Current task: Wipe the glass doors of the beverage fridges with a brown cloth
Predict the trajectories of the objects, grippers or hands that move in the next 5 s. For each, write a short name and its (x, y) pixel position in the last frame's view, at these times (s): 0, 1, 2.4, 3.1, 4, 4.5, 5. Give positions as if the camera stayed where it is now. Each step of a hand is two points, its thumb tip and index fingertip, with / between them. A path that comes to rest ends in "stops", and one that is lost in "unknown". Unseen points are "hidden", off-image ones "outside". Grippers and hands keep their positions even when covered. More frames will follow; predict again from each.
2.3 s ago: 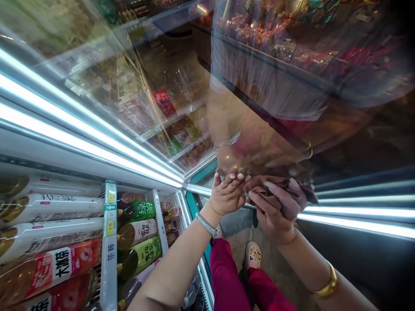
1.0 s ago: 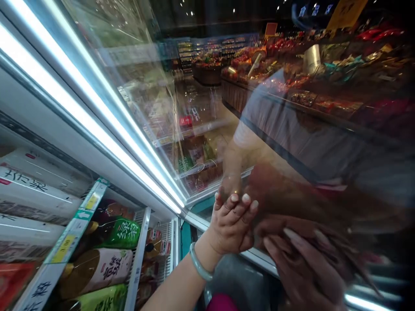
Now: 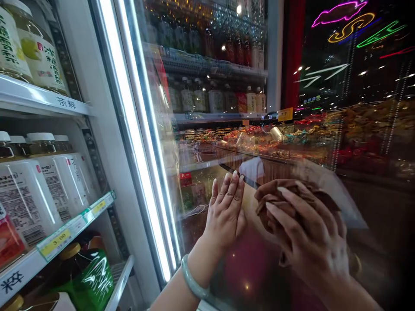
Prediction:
brown cloth: (293, 206) (240, 195) (203, 227) (210, 227) (258, 260) (255, 246) (274, 248)
left hand: (238, 208)/(245, 181) (218, 225)/(209, 195) (209, 226)/(205, 218) (217, 232)/(213, 222) (268, 266)/(268, 256) (271, 256)/(269, 246) (288, 259)/(291, 247)
right hand: (267, 211)/(262, 201) (225, 206)/(218, 193) (219, 221)/(213, 204) (233, 239)/(222, 222) (296, 259)/(299, 240) (316, 266)/(313, 245) (337, 273)/(335, 255)

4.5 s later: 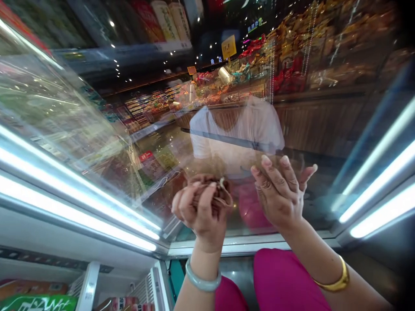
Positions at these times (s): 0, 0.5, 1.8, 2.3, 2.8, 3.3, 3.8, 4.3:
brown cloth: (209, 194) (223, 187) (305, 203) (295, 223) (295, 226) (278, 228) (269, 230) (253, 231)
left hand: (224, 193)/(219, 188) (237, 188)/(233, 180) (317, 211)/(332, 209) (317, 242)/(327, 241) (312, 247)/(321, 246) (292, 243)/(302, 245) (284, 243)/(293, 247) (266, 240)/(275, 244)
right hand: (257, 182)/(250, 170) (270, 180)/(266, 169) (324, 188)/(319, 172) (318, 210)/(316, 200) (316, 219)/(314, 208) (299, 223)/(301, 211) (291, 225)/(298, 214) (272, 228)/(266, 217)

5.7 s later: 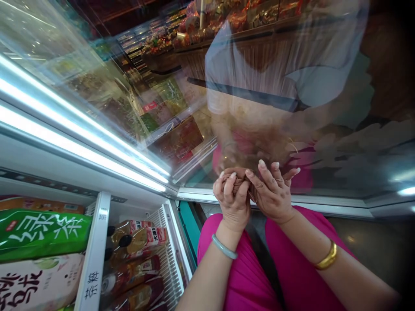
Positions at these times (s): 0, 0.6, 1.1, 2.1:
brown cloth: (236, 180) (221, 180) (214, 180) (204, 183)
left hand: (242, 185)/(247, 180) (223, 184)/(228, 179) (218, 183)/(218, 178) (204, 180)/(200, 178)
right hand: (255, 183)/(249, 171) (238, 180)/(231, 169) (237, 177)/(236, 162) (228, 186)/(220, 174)

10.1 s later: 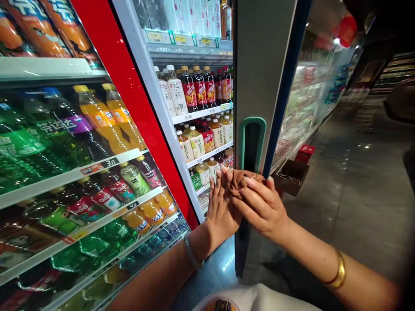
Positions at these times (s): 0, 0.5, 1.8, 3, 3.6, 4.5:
brown cloth: (245, 183) (191, 192) (138, 107) outside hidden outside
gray-framed glass fridge door: (259, 138) (224, 116) (183, 57) stops
left hand: (237, 200)/(231, 178) (192, 205)/(187, 188) (160, 140)/(146, 118) (29, 27)/(16, 8) unknown
right hand: (247, 204)/(233, 209) (197, 204)/(183, 206) (141, 121)/(130, 118) outside outside outside

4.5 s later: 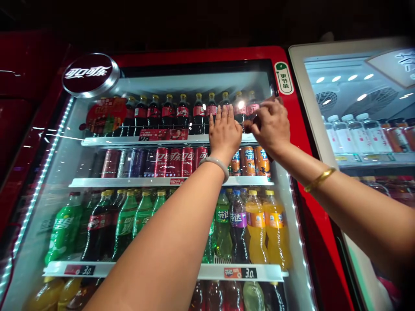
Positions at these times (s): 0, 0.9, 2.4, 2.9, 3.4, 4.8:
brown cloth: (259, 116) (227, 116) (181, 122) (175, 121) (172, 117) (122, 130)
left hand: (236, 123)/(231, 107) (203, 129)/(204, 112) (173, 130)/(176, 115) (169, 130)/(168, 116) (156, 137)/(162, 121) (100, 153)/(111, 136)
right hand: (251, 120)/(252, 112) (214, 118)/(216, 119) (178, 129)/(176, 126) (176, 131)/(170, 123) (167, 130)/(165, 120) (117, 147)/(120, 142)

